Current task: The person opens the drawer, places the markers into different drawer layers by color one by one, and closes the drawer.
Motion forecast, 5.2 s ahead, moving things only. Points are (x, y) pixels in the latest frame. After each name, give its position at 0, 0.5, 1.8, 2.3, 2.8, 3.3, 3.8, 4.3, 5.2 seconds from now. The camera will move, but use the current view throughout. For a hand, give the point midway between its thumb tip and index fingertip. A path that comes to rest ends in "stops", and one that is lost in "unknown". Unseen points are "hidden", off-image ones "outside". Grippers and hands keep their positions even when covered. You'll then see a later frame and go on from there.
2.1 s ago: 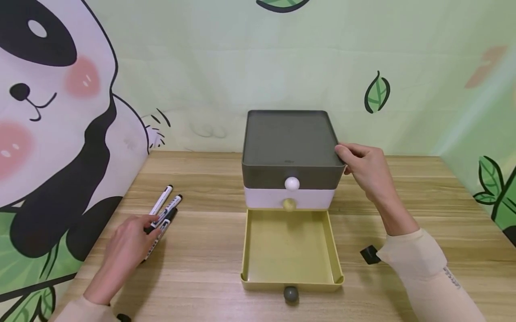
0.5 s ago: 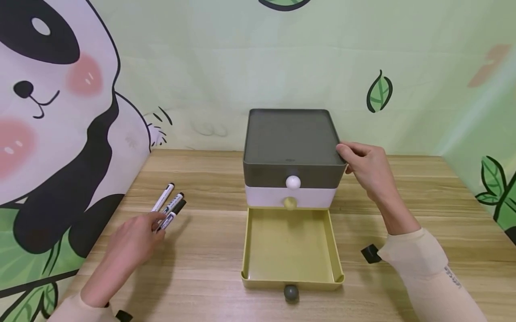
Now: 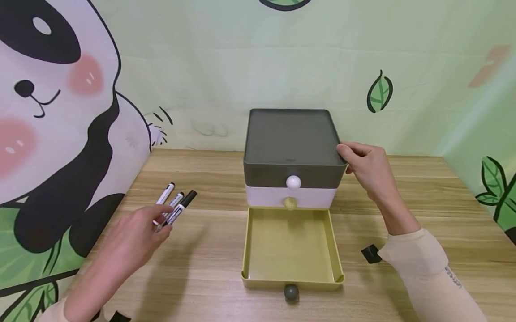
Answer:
white marker with black cap: (173, 216) (199, 217) (301, 240) (304, 243) (298, 261) stops
left hand: (177, 214) (202, 216) (292, 237) (296, 238) (286, 229) (256, 213) (222, 200) (198, 196) (173, 195)

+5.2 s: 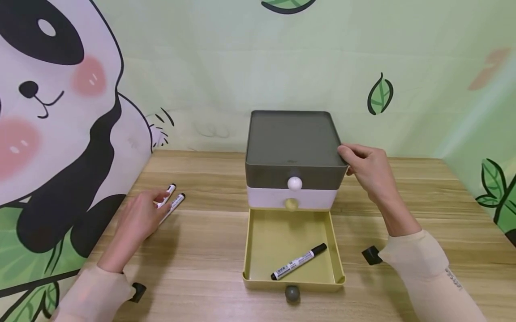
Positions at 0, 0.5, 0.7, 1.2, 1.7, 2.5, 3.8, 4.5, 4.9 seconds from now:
white marker with black cap: (165, 214) (165, 214) (169, 211) (169, 211) (173, 215) (171, 207) (198, 205) (234, 219) (259, 229)
left hand: (175, 196) (173, 200) (173, 202) (172, 206) (175, 213) (174, 205) (201, 208) (232, 219) (256, 228)

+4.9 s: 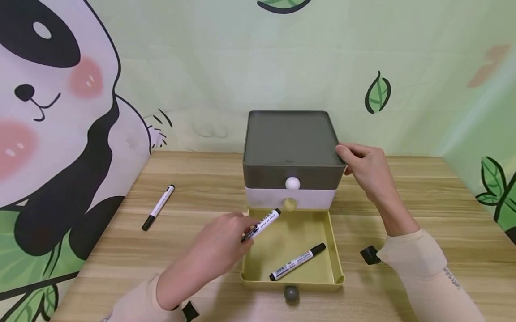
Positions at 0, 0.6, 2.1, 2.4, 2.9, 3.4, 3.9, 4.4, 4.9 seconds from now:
white marker with black cap: (257, 230) (280, 237) (285, 262) stops
left hand: (254, 228) (273, 238) (264, 225) (248, 217) (223, 204) (198, 195) (176, 189) (161, 189) (163, 191)

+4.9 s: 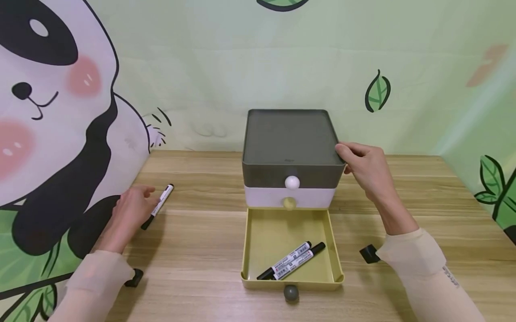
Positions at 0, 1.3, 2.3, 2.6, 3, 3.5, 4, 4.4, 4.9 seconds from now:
white marker with black cap: (158, 207) (161, 203) (165, 190) (167, 188) (170, 185) (183, 193) (205, 202) (225, 214) (245, 222)
left hand: (162, 190) (165, 199) (171, 187) (172, 186) (175, 184) (189, 190) (208, 199) (225, 211) (242, 219)

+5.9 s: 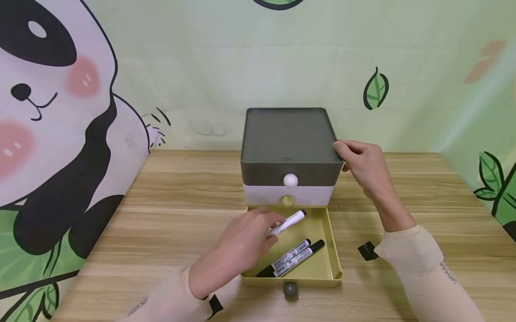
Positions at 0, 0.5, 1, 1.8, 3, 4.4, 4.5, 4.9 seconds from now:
yellow drawer with dark knob: (290, 248) (290, 248) (290, 248) (290, 248) (290, 248) (289, 234) (290, 232) (288, 228)
left hand: (276, 226) (280, 226) (281, 229) (284, 264) (290, 282) (289, 259) (289, 257) (288, 246)

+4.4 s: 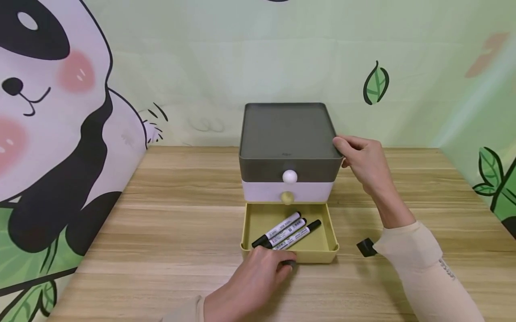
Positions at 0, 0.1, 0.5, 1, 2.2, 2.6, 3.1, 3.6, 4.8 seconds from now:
yellow drawer with dark knob: (289, 231) (289, 229) (288, 225) (287, 220) (287, 214) (287, 212) stops
left hand: (288, 256) (288, 254) (287, 243) (285, 231) (285, 217) (285, 214) (284, 211) (284, 210) (277, 210)

